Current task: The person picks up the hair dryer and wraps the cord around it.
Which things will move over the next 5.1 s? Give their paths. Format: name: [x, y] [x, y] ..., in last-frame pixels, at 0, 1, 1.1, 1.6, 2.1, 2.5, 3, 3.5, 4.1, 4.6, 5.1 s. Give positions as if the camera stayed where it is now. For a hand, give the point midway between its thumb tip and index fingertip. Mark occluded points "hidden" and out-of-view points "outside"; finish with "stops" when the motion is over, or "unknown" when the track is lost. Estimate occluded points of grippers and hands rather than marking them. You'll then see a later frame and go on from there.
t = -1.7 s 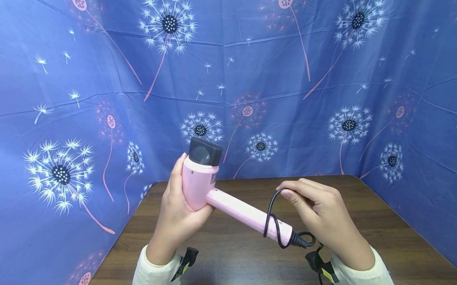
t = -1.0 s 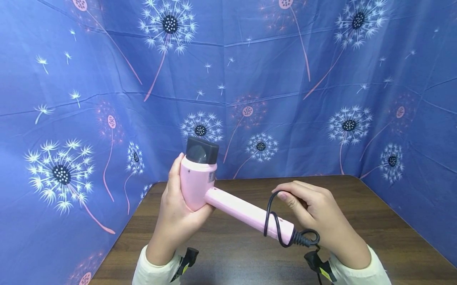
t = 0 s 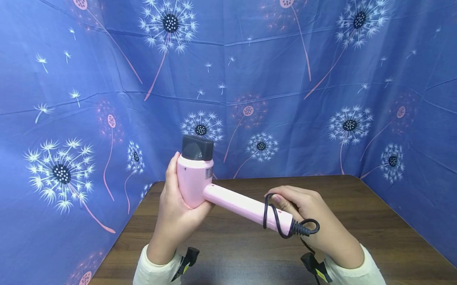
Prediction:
pink hair dryer with black cord: [212, 192] [209, 189] [209, 189] [207, 188] stops
left hand: [199, 177] [195, 175] [195, 175] [191, 174] [189, 173] stops
right hand: [276, 200] [268, 206] [267, 207] [268, 219] [266, 216] [260, 215] [257, 216] [254, 222] [258, 229] [261, 233] [261, 229]

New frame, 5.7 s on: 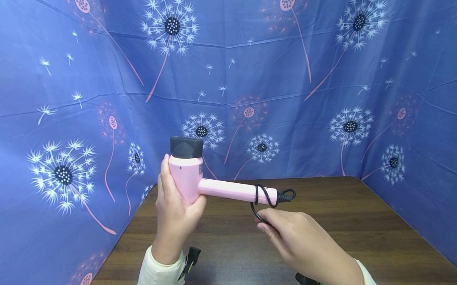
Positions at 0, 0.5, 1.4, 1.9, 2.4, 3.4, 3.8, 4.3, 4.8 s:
pink hair dryer with black cord: [207, 187] [209, 188] [211, 191] [213, 193] [214, 195] [217, 197] [217, 198] stops
left hand: [187, 175] [191, 174] [194, 178] [196, 179] [199, 180] [203, 182] [203, 182] stops
right hand: [263, 227] [266, 224] [273, 217] [273, 217] [275, 218] [279, 216] [278, 215] [279, 218] [282, 221]

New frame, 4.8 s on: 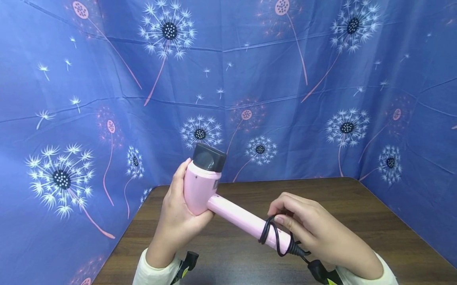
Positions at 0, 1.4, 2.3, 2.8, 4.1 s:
pink hair dryer with black cord: [216, 203] [214, 202] [209, 195] [207, 192] [223, 202]
left hand: [204, 185] [206, 186] [198, 181] [196, 180] [212, 191]
right hand: [279, 221] [280, 223] [265, 216] [265, 213] [276, 202]

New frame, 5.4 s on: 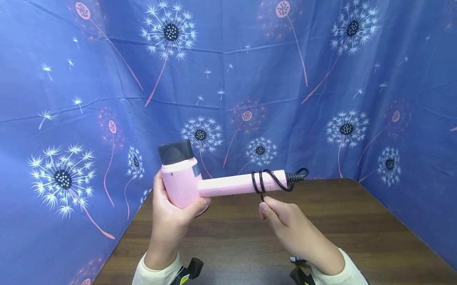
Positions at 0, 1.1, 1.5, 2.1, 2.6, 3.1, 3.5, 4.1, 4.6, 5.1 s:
pink hair dryer with black cord: [207, 188] [204, 184] [204, 184] [211, 188] [214, 189] [215, 190] [215, 190] [216, 190] [217, 191] [218, 193]
right hand: [267, 213] [267, 227] [268, 230] [272, 232] [271, 230] [272, 229] [272, 227] [274, 227] [274, 225] [276, 218]

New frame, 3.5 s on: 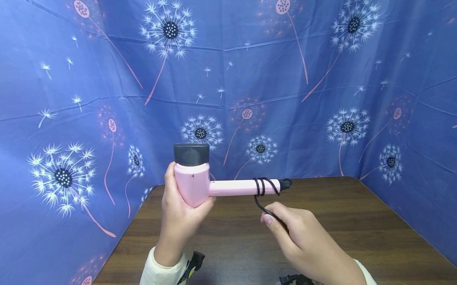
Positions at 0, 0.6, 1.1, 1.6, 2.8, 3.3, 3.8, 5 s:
pink hair dryer with black cord: [215, 188] [215, 188] [216, 189] [218, 191] [223, 197] [224, 199] [225, 201] [226, 206]
left hand: [200, 180] [200, 180] [201, 180] [202, 181] [208, 185] [210, 187] [210, 189] [214, 192]
right hand: [271, 225] [274, 226] [274, 223] [276, 216] [284, 207] stops

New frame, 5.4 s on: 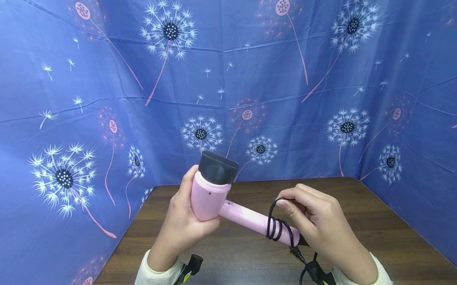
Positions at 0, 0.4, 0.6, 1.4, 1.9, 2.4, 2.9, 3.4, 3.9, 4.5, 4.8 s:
pink hair dryer with black cord: [226, 209] [227, 210] [226, 211] [226, 212] [225, 213] [225, 214] [223, 212] [219, 206] [217, 201] [214, 195] [211, 192]
left hand: [214, 195] [216, 196] [216, 196] [217, 196] [216, 197] [215, 197] [212, 195] [207, 191] [204, 188] [200, 185] [197, 183]
right hand: [283, 204] [282, 204] [282, 205] [281, 204] [280, 203] [280, 205] [278, 206] [273, 206] [272, 212] [269, 216] [266, 216]

